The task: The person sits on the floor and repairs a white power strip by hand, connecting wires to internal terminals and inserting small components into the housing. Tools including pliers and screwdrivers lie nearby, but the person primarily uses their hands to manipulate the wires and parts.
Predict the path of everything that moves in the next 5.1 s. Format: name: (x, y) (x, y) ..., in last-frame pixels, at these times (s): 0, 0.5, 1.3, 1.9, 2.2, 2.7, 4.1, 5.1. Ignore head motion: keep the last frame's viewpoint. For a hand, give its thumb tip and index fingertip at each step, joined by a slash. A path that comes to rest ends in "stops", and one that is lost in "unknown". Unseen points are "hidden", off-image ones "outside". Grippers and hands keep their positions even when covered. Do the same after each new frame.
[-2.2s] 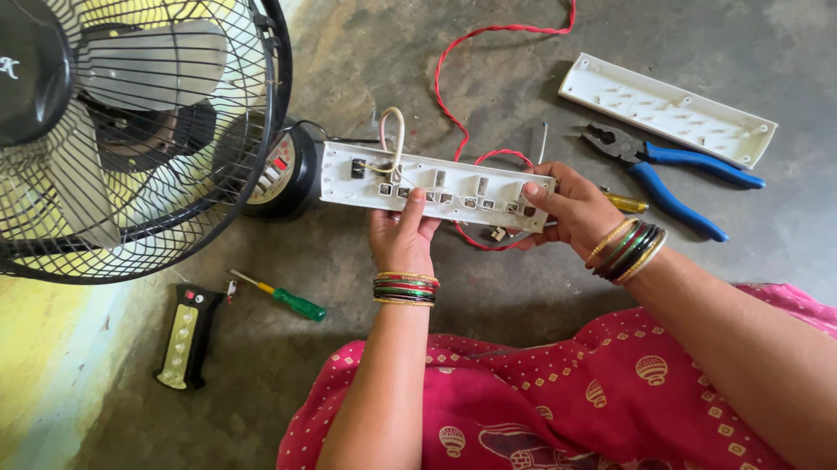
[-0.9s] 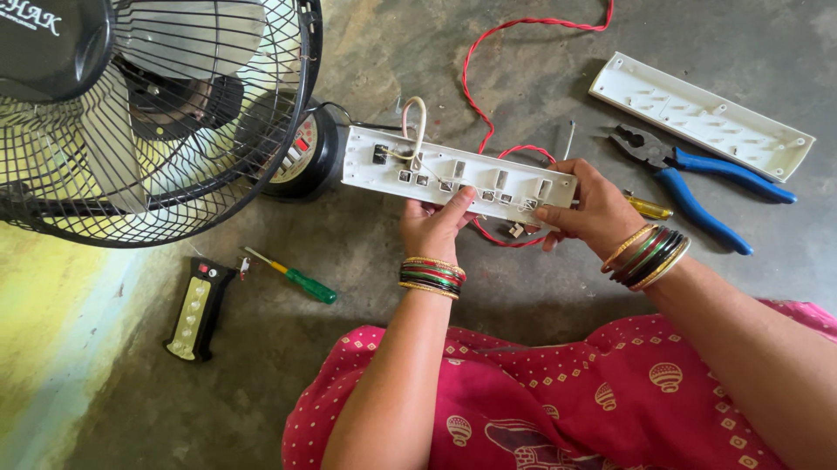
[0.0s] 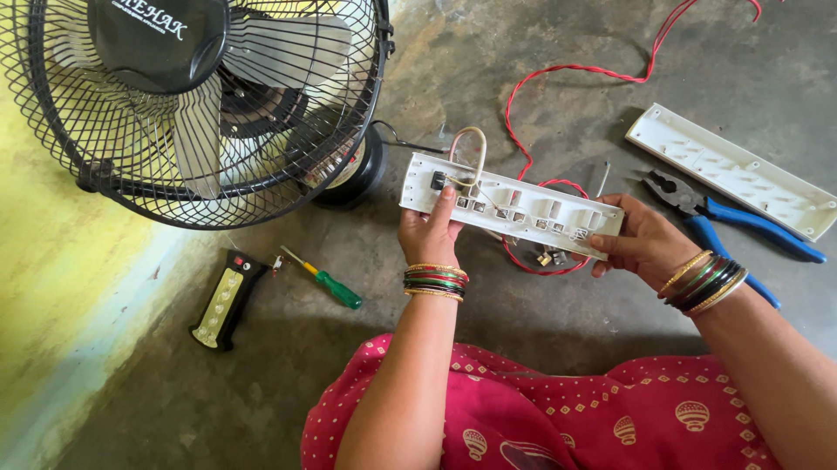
white power strip housing with sockets: (510, 206) (515, 213) (516, 223) (524, 194) (524, 208) (577, 172) (550, 201) (536, 201)
left hand: (450, 190)/(435, 176) (443, 187)/(434, 175) (470, 196)/(444, 189) (442, 188)/(442, 182) (417, 191)/(406, 184) (463, 213)/(450, 209) (417, 182)/(420, 178) (423, 189)/(427, 194)
right hand: (592, 238)/(587, 215) (594, 238)/(592, 213) (589, 243)/(590, 207) (602, 220)/(601, 194) (605, 223)/(605, 204) (669, 188)/(680, 166) (650, 202)/(628, 194) (634, 210)/(612, 198)

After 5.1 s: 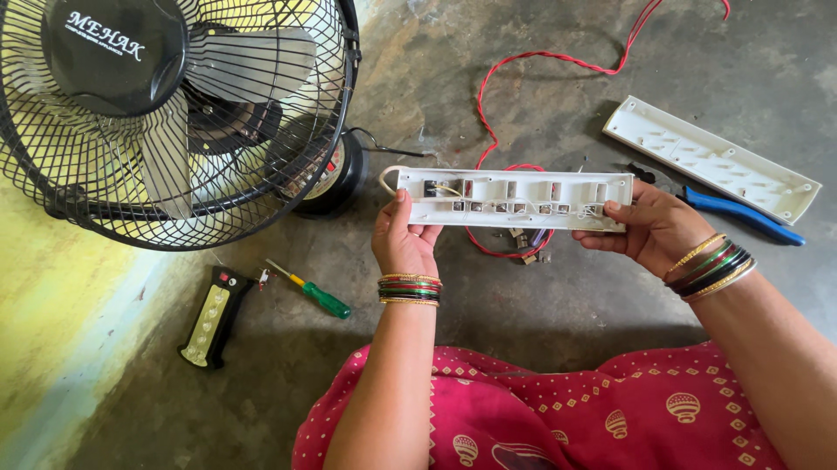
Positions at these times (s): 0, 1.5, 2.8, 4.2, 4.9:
white power strip housing with sockets: (514, 200) (450, 221) (472, 224) (520, 247) (524, 251)
left hand: (400, 194)/(405, 199) (429, 197)/(434, 188) (431, 193)/(471, 191) (519, 250)/(517, 220) (521, 252)/(525, 220)
right hand: (610, 203)/(589, 192) (537, 296)/(524, 256) (568, 247)/(549, 241) (544, 250)/(537, 232) (544, 253)/(536, 237)

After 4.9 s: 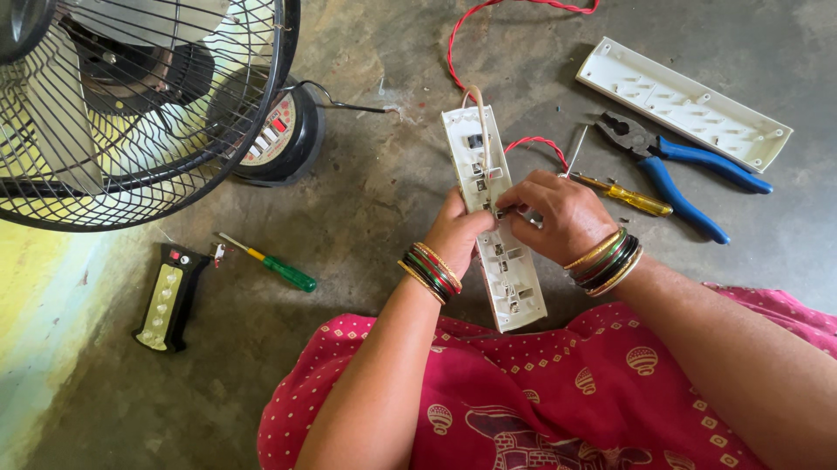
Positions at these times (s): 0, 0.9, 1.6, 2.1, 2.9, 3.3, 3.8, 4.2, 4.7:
white power strip housing with sockets: (493, 218) (495, 222) (497, 220) (489, 212) (450, 184) (425, 192) (423, 201) (418, 207) (406, 226)
small metal socket contact: (502, 213) (504, 213) (506, 217) (490, 205) (462, 184) (433, 186) (435, 201) (433, 208) (419, 223)
small metal socket contact: hidden hidden hidden hidden hidden hidden (527, 207) (520, 242) (494, 262)
left hand: (490, 220)/(493, 184) (492, 220)/(496, 188) (494, 224)/(498, 183) (484, 214)/(486, 182) (459, 188)/(458, 150) (408, 170)/(415, 142) (366, 171)/(429, 153) (353, 178)/(421, 151) (331, 198)/(405, 163)
right hand: (514, 221)/(505, 203) (513, 223)/(506, 204) (517, 222)/(518, 209) (529, 222)/(501, 210) (534, 207)/(524, 197) (531, 228)/(501, 217) (534, 220)/(529, 190) (523, 252)/(523, 229) (506, 282)/(488, 251)

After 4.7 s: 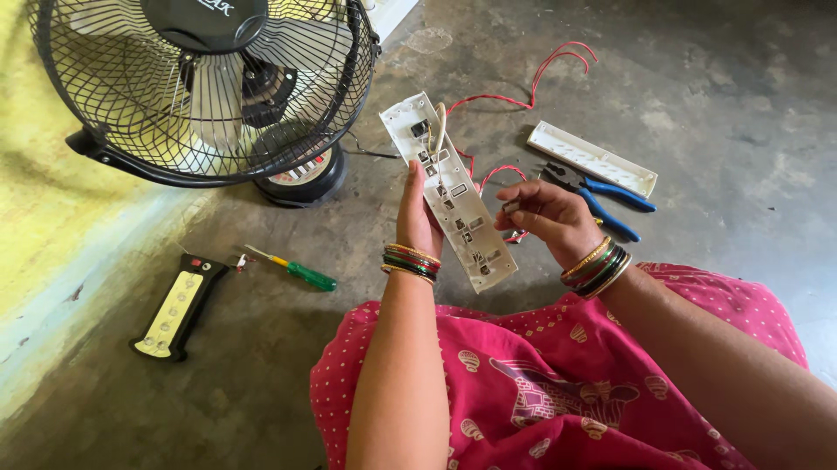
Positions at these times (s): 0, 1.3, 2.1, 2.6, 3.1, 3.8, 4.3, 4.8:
white power strip housing with sockets: (449, 193) (468, 187) (466, 197) (471, 200) (471, 200) (470, 188) (473, 197) (426, 173)
small metal socket contact: (458, 191) (478, 187) (476, 196) (480, 201) (480, 202) (481, 193) (479, 195) (436, 172)
small metal socket contact: (510, 206) (521, 201) (495, 219) (493, 227) (491, 228) (488, 231) (487, 228) (450, 201)
left hand: (409, 165)/(447, 158) (427, 160)/(461, 148) (438, 168)/(465, 169) (446, 169)/(474, 172) (447, 169)/(474, 172) (445, 160)/(473, 164) (445, 179)/(478, 186) (403, 159)/(427, 161)
right hand: (518, 218)/(506, 199) (528, 204)/(517, 198) (502, 227)/(498, 211) (498, 231)/(493, 220) (497, 232)/(489, 221) (496, 226)/(488, 213) (495, 223)/(484, 214) (519, 233)/(509, 232)

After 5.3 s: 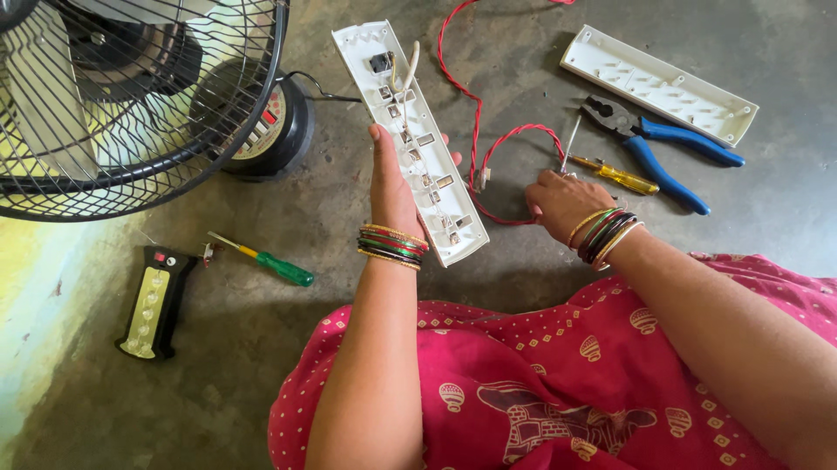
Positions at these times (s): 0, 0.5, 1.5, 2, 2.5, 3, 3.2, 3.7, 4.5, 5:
white power strip housing with sockets: (412, 144) (417, 138) (426, 144) (426, 147) (426, 149) (430, 151) (431, 152) (424, 153) (425, 165) (422, 148)
small metal socket contact: (425, 140) (429, 136) (438, 144) (439, 145) (439, 147) (442, 150) (443, 151) (435, 148) (434, 154) (432, 143)
small metal socket contact: (443, 181) (449, 180) (453, 187) (454, 190) (454, 192) (457, 194) (457, 195) (452, 188) (451, 193) (452, 186)
small metal socket contact: hidden (535, 171) (535, 167) (520, 176) (536, 170) (520, 172) (517, 175) (485, 220) (472, 227) (472, 226)
left hand: (370, 130)/(419, 116) (370, 133)/(428, 116) (382, 133)/(433, 119) (384, 134)/(435, 122) (384, 136)/(435, 123) (388, 138)/(440, 128) (389, 139)/(442, 128) (386, 137)/(433, 133) (385, 143)/(433, 139) (375, 137)/(435, 127)
right hand: (544, 210)/(537, 212) (541, 171)/(531, 160) (548, 167)/(526, 159) (531, 183)/(513, 157) (550, 153)/(537, 166) (539, 170)/(523, 160) (530, 182)/(520, 163) (496, 230)/(485, 212) (481, 237)/(467, 223) (485, 222)/(470, 193)

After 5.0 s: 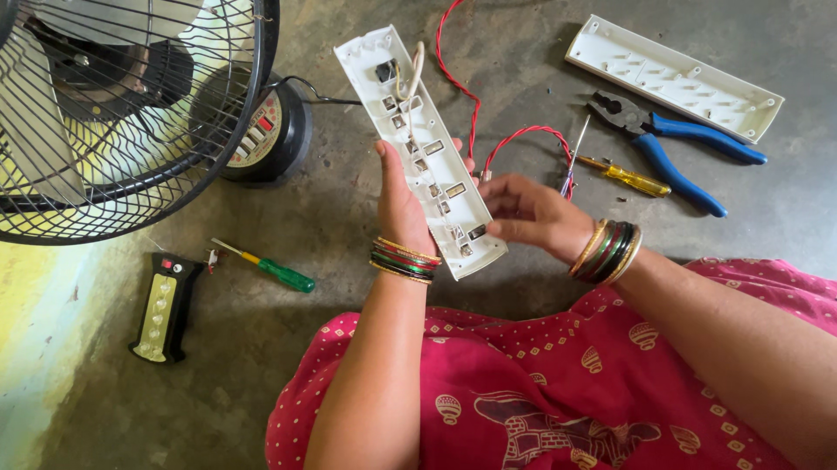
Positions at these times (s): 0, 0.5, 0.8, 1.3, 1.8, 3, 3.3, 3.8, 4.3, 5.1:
white power strip housing with sockets: (422, 153) (411, 149) (389, 147) (447, 170) (479, 198) (481, 207) (495, 216) (501, 216) (502, 217) (402, 162)
small metal socket contact: (433, 148) (424, 148) (397, 140) (459, 169) (489, 200) (492, 208) (506, 217) (512, 217) (514, 220) (409, 149)
small metal socket contact: (455, 191) (448, 192) (426, 181) (465, 216) (482, 243) (485, 251) (495, 259) (501, 260) (501, 262) (431, 189)
small metal socket contact: (477, 231) (470, 232) (455, 219) (473, 261) (478, 286) (479, 293) (486, 302) (491, 304) (489, 304) (456, 229)
small metal socket contact: hidden hidden hidden (530, 162) (546, 147) (549, 146) (527, 167) (525, 174) (526, 180) (385, 108)
left hand: (373, 146)/(436, 130) (364, 153)/(429, 132) (334, 148)/(395, 118) (405, 149)/(469, 154) (449, 169)/(495, 183) (458, 174)/(503, 195) (473, 180)/(512, 204) (479, 182)/(518, 206) (485, 184)/(521, 208) (349, 151)/(411, 131)
right hand: (491, 228)/(475, 197) (507, 212)/(485, 194) (533, 172)/(523, 164) (540, 160)/(530, 147) (555, 148)/(544, 125) (548, 156)/(553, 138) (530, 178)/(538, 162) (533, 187)/(532, 171) (529, 185)/(544, 173) (507, 221)/(467, 191)

